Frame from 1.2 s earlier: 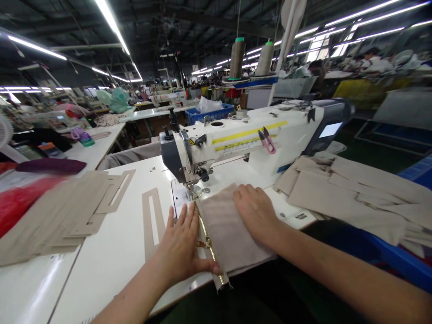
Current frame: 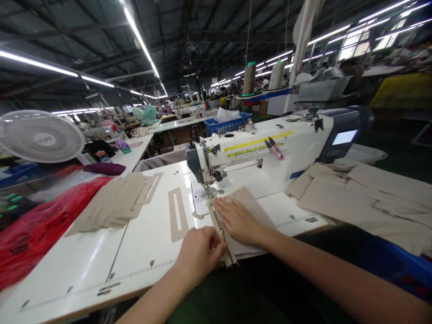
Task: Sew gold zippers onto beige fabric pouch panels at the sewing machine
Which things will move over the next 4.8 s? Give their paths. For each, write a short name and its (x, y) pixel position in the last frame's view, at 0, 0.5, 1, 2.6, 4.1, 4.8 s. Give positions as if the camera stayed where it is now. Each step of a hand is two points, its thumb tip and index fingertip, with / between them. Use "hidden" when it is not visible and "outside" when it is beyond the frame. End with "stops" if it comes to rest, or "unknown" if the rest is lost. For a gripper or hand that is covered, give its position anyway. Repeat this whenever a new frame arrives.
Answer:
beige fabric pouch panel with gold zipper: (243, 223) (239, 227) (239, 223) (236, 221) (240, 207) (238, 209)
beige slotted zipper facing strip: (178, 213) (192, 242) (195, 239) (205, 227) (220, 225) (219, 225)
left hand: (224, 248)/(220, 253) (183, 273)/(187, 244) (185, 225)/(196, 216) (199, 221)/(213, 212) (206, 205)/(213, 200) (207, 204)/(215, 198)
right hand: (220, 218)/(214, 204) (220, 218)/(214, 205) (220, 216)/(213, 203) (219, 218)/(213, 200) (221, 209)/(213, 196) (220, 208)/(213, 195)

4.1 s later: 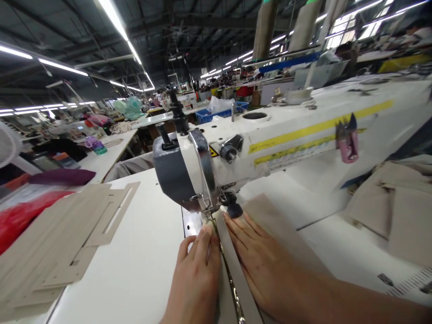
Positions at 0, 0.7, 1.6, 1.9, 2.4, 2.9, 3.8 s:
beige fabric pouch panel with gold zipper: (273, 257) (269, 261) (261, 254) (258, 250) (266, 249) (269, 253) (256, 224)
beige slotted zipper facing strip: (233, 283) (232, 285) (225, 277) (223, 267) (226, 271) (226, 265) (219, 234)
left hand: (207, 255)/(218, 237) (209, 252)/(221, 234) (202, 248)/(218, 231) (202, 242)/(216, 228) (205, 262)/(221, 246) (209, 263)/(222, 251) (203, 242)/(217, 233)
right hand: (234, 258)/(217, 228) (233, 254)/(216, 227) (229, 255)/(215, 225) (221, 250)/(211, 220) (233, 296)/(213, 267) outside (233, 284)/(227, 287)

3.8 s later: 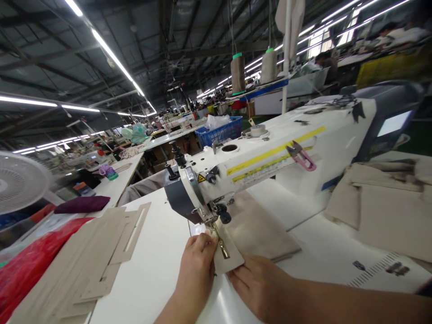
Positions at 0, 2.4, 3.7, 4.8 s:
beige fabric pouch panel with gold zipper: (251, 229) (248, 224) (244, 211) (240, 209)
beige slotted zipper facing strip: (221, 241) (220, 236) (219, 229) (213, 231)
left hand: (209, 249)/(220, 241) (233, 275)/(233, 280) (213, 249)/(221, 244) (212, 237)/(216, 239)

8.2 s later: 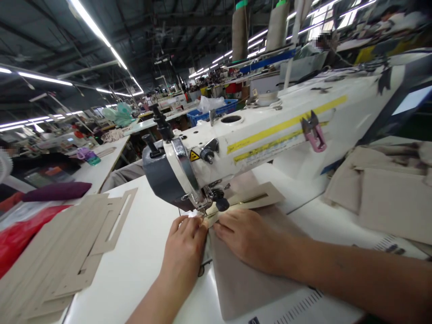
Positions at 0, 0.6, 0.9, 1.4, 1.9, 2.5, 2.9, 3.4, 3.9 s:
beige fabric pouch panel with gold zipper: (253, 257) (252, 254) (252, 252) (249, 251) (249, 247) (250, 241) (242, 261) (239, 286) (245, 265)
beige slotted zipper facing strip: (243, 202) (242, 198) (243, 196) (241, 195) (241, 196) (240, 197) (233, 238) (243, 258) (233, 232)
left hand: (203, 230)/(210, 224) (205, 226)/(207, 227) (203, 224)/(207, 227) (204, 222)/(206, 226) (201, 221)/(204, 226) (200, 220)/(204, 225) (198, 264)/(215, 256) (213, 243)/(219, 250) (201, 234)/(208, 231)
right hand: (218, 229)/(217, 233) (217, 218)/(211, 219) (218, 219)/(212, 221) (217, 217)/(213, 222) (216, 216)/(211, 222) (216, 217)/(214, 219) (249, 253)/(244, 259) (232, 263)/(239, 263) (257, 248)/(240, 250)

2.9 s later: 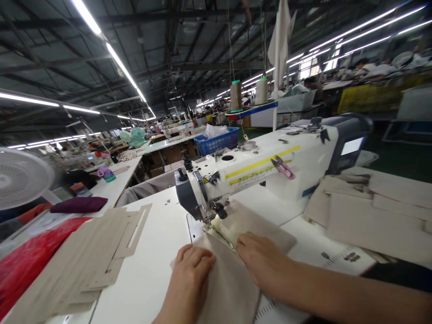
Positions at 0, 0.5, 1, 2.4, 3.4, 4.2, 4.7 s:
beige fabric pouch panel with gold zipper: (240, 261) (236, 273) (241, 261) (258, 258) (258, 266) (249, 249) (249, 248)
beige slotted zipper facing strip: (233, 243) (239, 254) (232, 236) (230, 278) (228, 276) (229, 268) (226, 266)
left hand: (206, 261)/(219, 256) (218, 245)/(222, 250) (209, 238)/(214, 237) (211, 251)/(220, 249) (209, 248)/(219, 238) (211, 253)/(221, 247) (211, 258)/(222, 247)
right hand: (246, 256)/(241, 261) (230, 254)/(236, 255) (248, 246)/(237, 249) (230, 205)/(228, 209) (225, 242)/(217, 234) (225, 248)/(214, 239) (228, 261)/(222, 254)

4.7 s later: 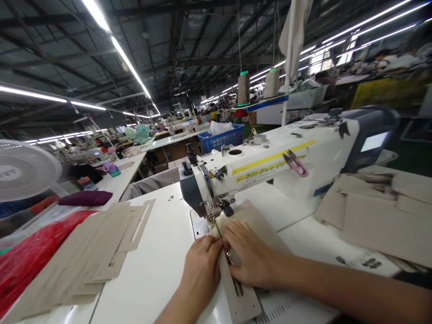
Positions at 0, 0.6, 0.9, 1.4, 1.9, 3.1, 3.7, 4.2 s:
beige fabric pouch panel with gold zipper: (255, 248) (256, 249) (257, 248) (248, 236) (244, 221) (244, 218) (246, 221) (244, 215)
beige slotted zipper facing strip: (231, 265) (234, 263) (235, 265) (229, 250) (222, 234) (223, 237) (221, 233) (219, 226)
left hand: (214, 256)/(226, 245) (216, 258)/(227, 247) (218, 254)/(227, 246) (217, 241)/(224, 235) (213, 236)/(219, 235) (211, 248)/(223, 235) (215, 251)/(226, 245) (213, 246)/(219, 235)
right hand: (233, 260)/(227, 252) (235, 259)/(222, 244) (234, 258)/(223, 243) (228, 241)/(218, 229) (224, 228)/(217, 230) (220, 215)/(222, 218) (234, 259)/(221, 248) unknown

